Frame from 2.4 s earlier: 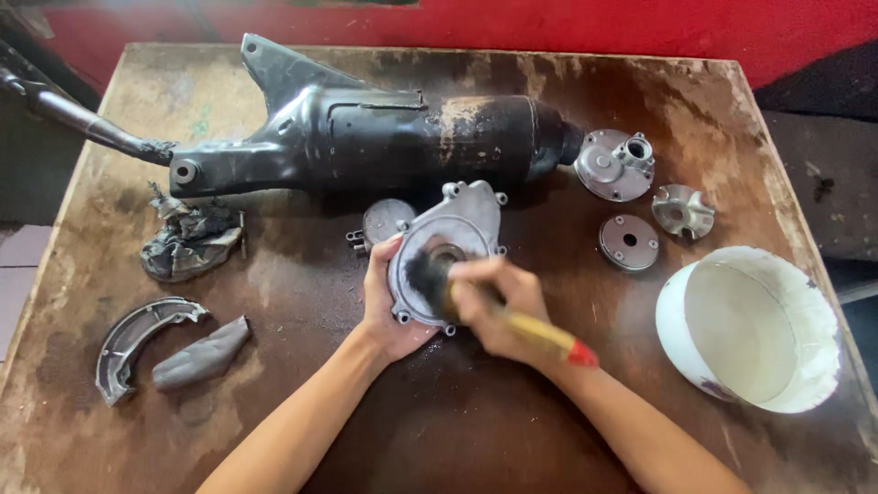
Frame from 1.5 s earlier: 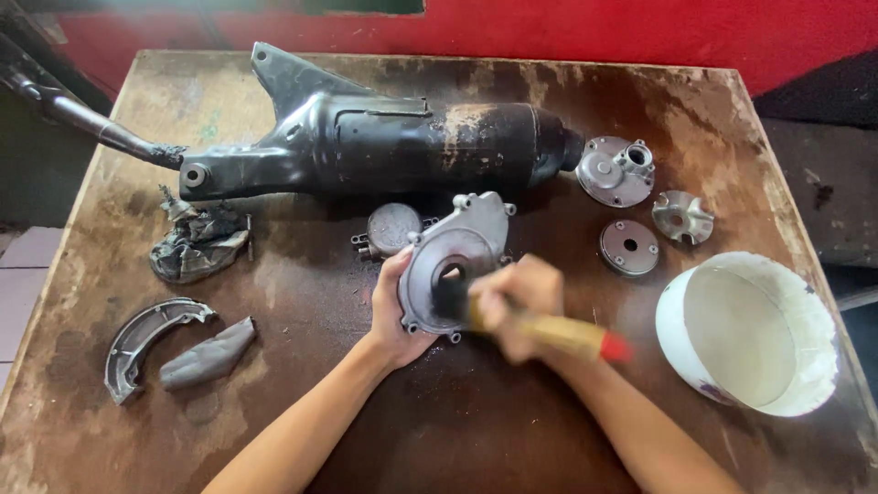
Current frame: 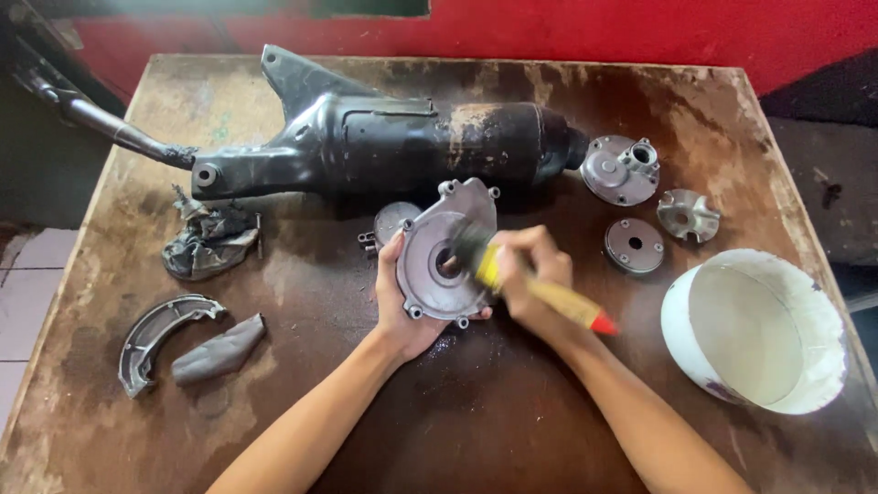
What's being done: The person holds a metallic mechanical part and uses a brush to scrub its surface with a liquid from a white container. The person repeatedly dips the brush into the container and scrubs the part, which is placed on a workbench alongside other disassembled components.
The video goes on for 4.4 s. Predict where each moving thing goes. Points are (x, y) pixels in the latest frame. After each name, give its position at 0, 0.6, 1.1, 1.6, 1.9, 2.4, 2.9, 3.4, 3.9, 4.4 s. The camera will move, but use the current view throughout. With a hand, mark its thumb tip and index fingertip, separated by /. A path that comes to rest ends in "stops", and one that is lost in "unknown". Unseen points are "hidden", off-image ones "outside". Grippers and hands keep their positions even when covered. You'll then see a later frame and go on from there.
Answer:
silver metal gearbox cover: (447, 252) (452, 261) (454, 261) (461, 265) (462, 265) (460, 265) (447, 252) (451, 256) stops
paintbrush with red-tipped wooden handle: (530, 284) (517, 303) (519, 297) (520, 303) (524, 299) (527, 295) (529, 316) (504, 334) (513, 321) (522, 318)
left hand: (396, 233)/(464, 227) (401, 236)/(467, 238) (405, 239)/(465, 238) (418, 245)/(472, 241) (420, 244)/(471, 240) (414, 249)/(460, 239) (389, 241)/(444, 228) (396, 240)/(449, 235) (405, 244)/(448, 239) (398, 244)/(454, 235)
right hand: (511, 247)/(512, 239) (497, 261)/(499, 252) (491, 264)/(491, 251) (490, 265)/(492, 250) (483, 268)/(487, 254) (484, 268)/(480, 250) (495, 280)/(486, 276) (464, 302)/(459, 284) (477, 281)/(473, 263) (498, 264)/(494, 254)

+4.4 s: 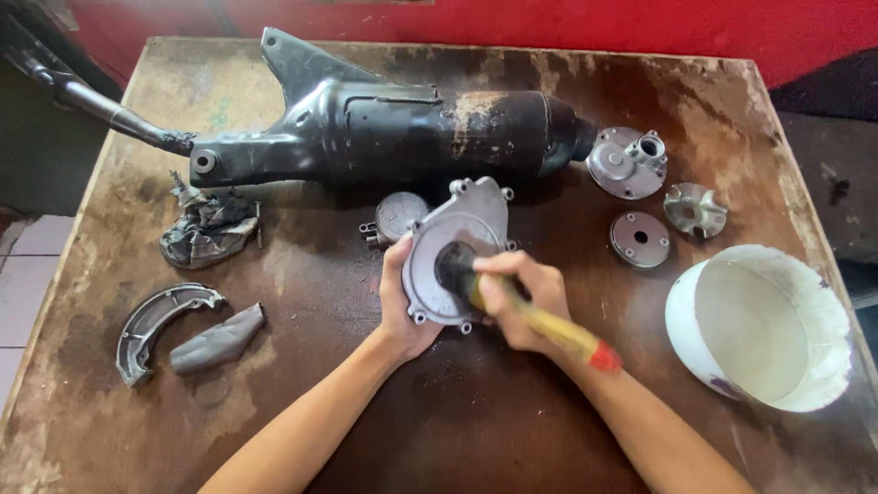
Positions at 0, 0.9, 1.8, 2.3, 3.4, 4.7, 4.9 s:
paintbrush with red-tipped wooden handle: (524, 313) (768, 236) (545, 263) (527, 258) (557, 283) (537, 300) (525, 308)
left hand: (399, 237)/(456, 228) (399, 227)/(452, 216) (403, 239)/(446, 238) (407, 233)/(467, 228) (384, 236)/(438, 225) (398, 236)/(451, 225) (404, 237)/(468, 236)
right hand: (501, 259)/(496, 248) (714, 211)/(698, 221) (524, 206)/(513, 204) (505, 208)/(495, 205) (504, 283)/(492, 278) (481, 314)/(471, 300) (469, 313)/(460, 290)

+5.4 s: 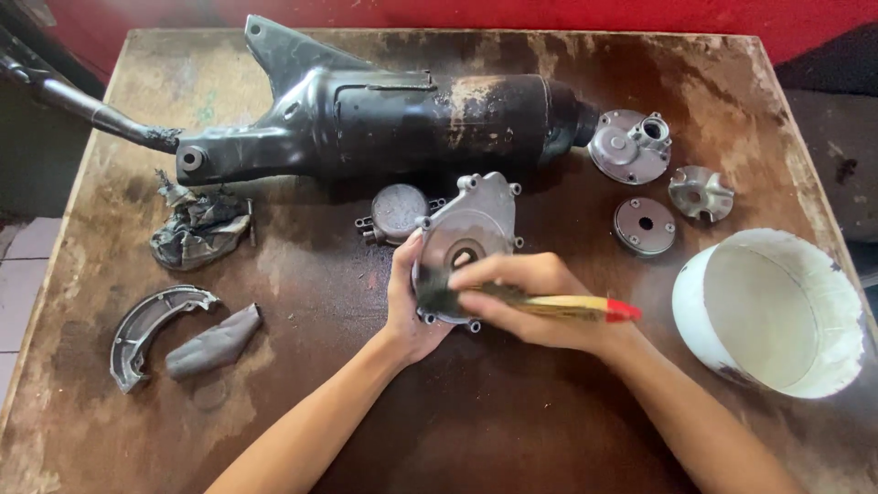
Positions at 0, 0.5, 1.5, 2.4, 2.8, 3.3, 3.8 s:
silver metal gearbox cover: (465, 250) (469, 254) (449, 241) (449, 241) (445, 244) (453, 246) (464, 251)
paintbrush with red-tipped wooden handle: (527, 303) (528, 305) (545, 303) (554, 266) (547, 271) (539, 271) (560, 252)
left hand: (410, 237)/(475, 239) (409, 238)/(466, 241) (388, 232)/(451, 222) (395, 230)/(454, 218) (394, 229)/(453, 220) (403, 229)/(469, 230) (414, 237)/(471, 235)
right hand: (475, 281)/(470, 258) (477, 273)/(472, 252) (495, 272)/(485, 260) (511, 247)/(501, 247) (513, 240)/(505, 237) (510, 242)/(510, 245) (530, 223)/(517, 214)

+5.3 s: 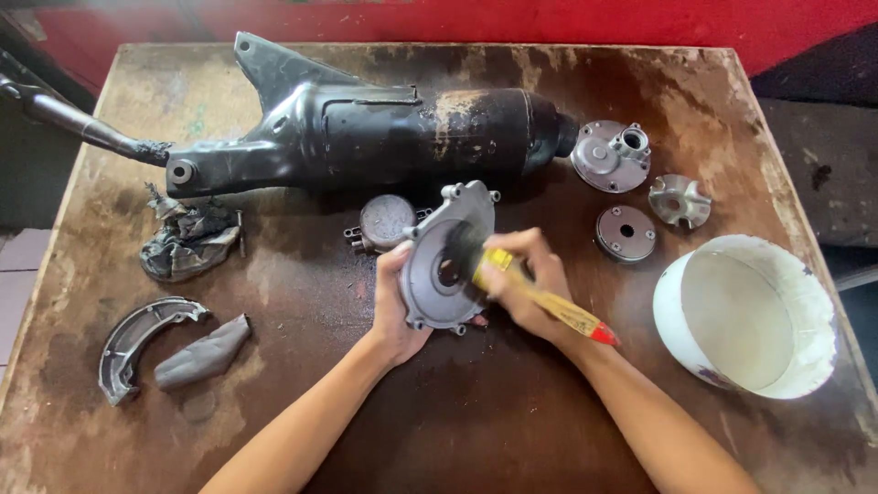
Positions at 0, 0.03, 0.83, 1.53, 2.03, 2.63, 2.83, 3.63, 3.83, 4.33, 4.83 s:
paintbrush with red-tipped wooden handle: (530, 292) (526, 289) (529, 266) (506, 307) (512, 296) (532, 292) (544, 287) (532, 296) (548, 280) (555, 275) (556, 281)
left hand: (400, 244)/(461, 241) (397, 243)/(459, 240) (394, 240)/(453, 237) (399, 245)/(448, 244) (402, 244)/(457, 242) (387, 239)/(446, 233) (386, 242)/(444, 234) (383, 245)/(442, 235) (389, 241)/(443, 232) (395, 247)/(450, 239) (394, 243)/(447, 232)
right hand: (498, 254)/(507, 233) (488, 267)/(497, 242) (483, 263)/(486, 237) (482, 259)/(497, 235) (494, 244)/(504, 221) (492, 284)/(480, 277) (512, 254)/(504, 246) (507, 259)/(496, 252) (515, 247)/(500, 238) (510, 267)/(495, 264) (505, 276)/(492, 273)

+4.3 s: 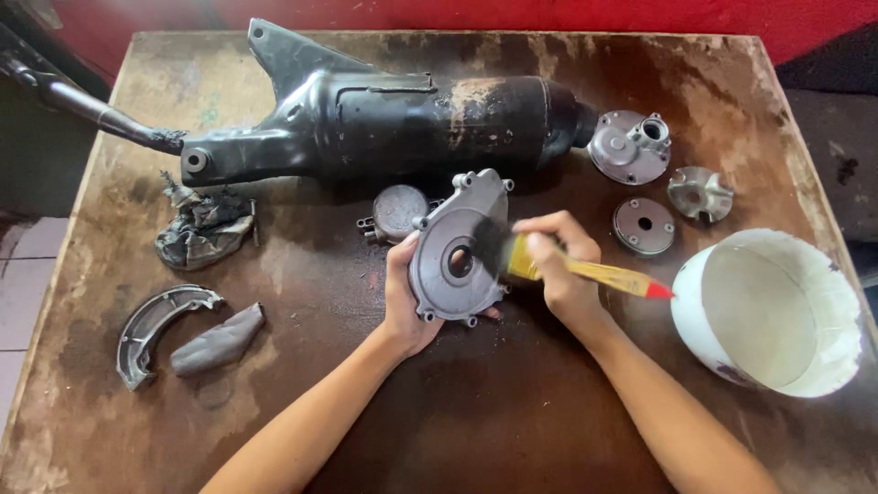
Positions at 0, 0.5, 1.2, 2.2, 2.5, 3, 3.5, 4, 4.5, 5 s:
paintbrush with red-tipped wooden handle: (568, 269) (568, 275) (546, 291) (555, 287) (545, 297) (549, 293) (555, 272) (538, 275) stops
left hand: (409, 237)/(462, 230) (407, 233)/(459, 223) (399, 233)/(454, 226) (397, 235)/(447, 225) (392, 236)/(442, 228) (399, 237)/(446, 227) (396, 234)/(447, 221) (400, 232)/(450, 218) (409, 229)/(463, 224) (406, 231)/(460, 223)
right hand: (523, 259)/(507, 256) (517, 268)/(504, 266) (508, 277)/(496, 276) (526, 242)/(525, 241) (512, 275)/(504, 270) (527, 249)/(523, 244) (533, 231)/(526, 224) (496, 259)/(485, 251) (481, 271)/(479, 255) (489, 270)/(481, 252)

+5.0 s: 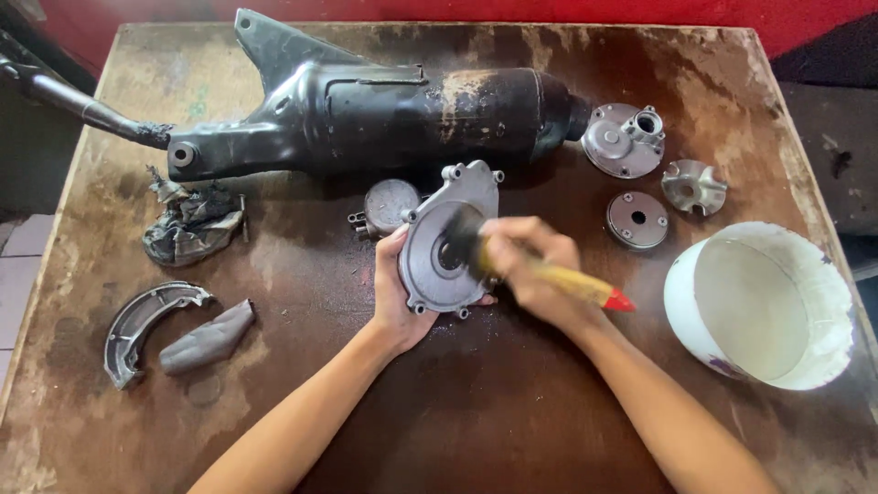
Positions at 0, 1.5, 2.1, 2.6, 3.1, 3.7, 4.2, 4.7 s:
paintbrush with red-tipped wooden handle: (532, 269) (528, 277) (517, 284) (541, 285) (535, 292) (538, 265) (537, 272) (536, 275)
left hand: (397, 228)/(453, 219) (396, 228)/(459, 226) (397, 229)/(455, 224) (395, 231)/(447, 224) (378, 228)/(429, 215) stops
right hand: (482, 266)/(473, 248) (500, 235)/(509, 213) (470, 269)/(471, 244) (509, 246)/(507, 230) (503, 263)/(491, 256) (488, 265)/(479, 265) (488, 270)/(481, 268) (493, 267)/(488, 266)

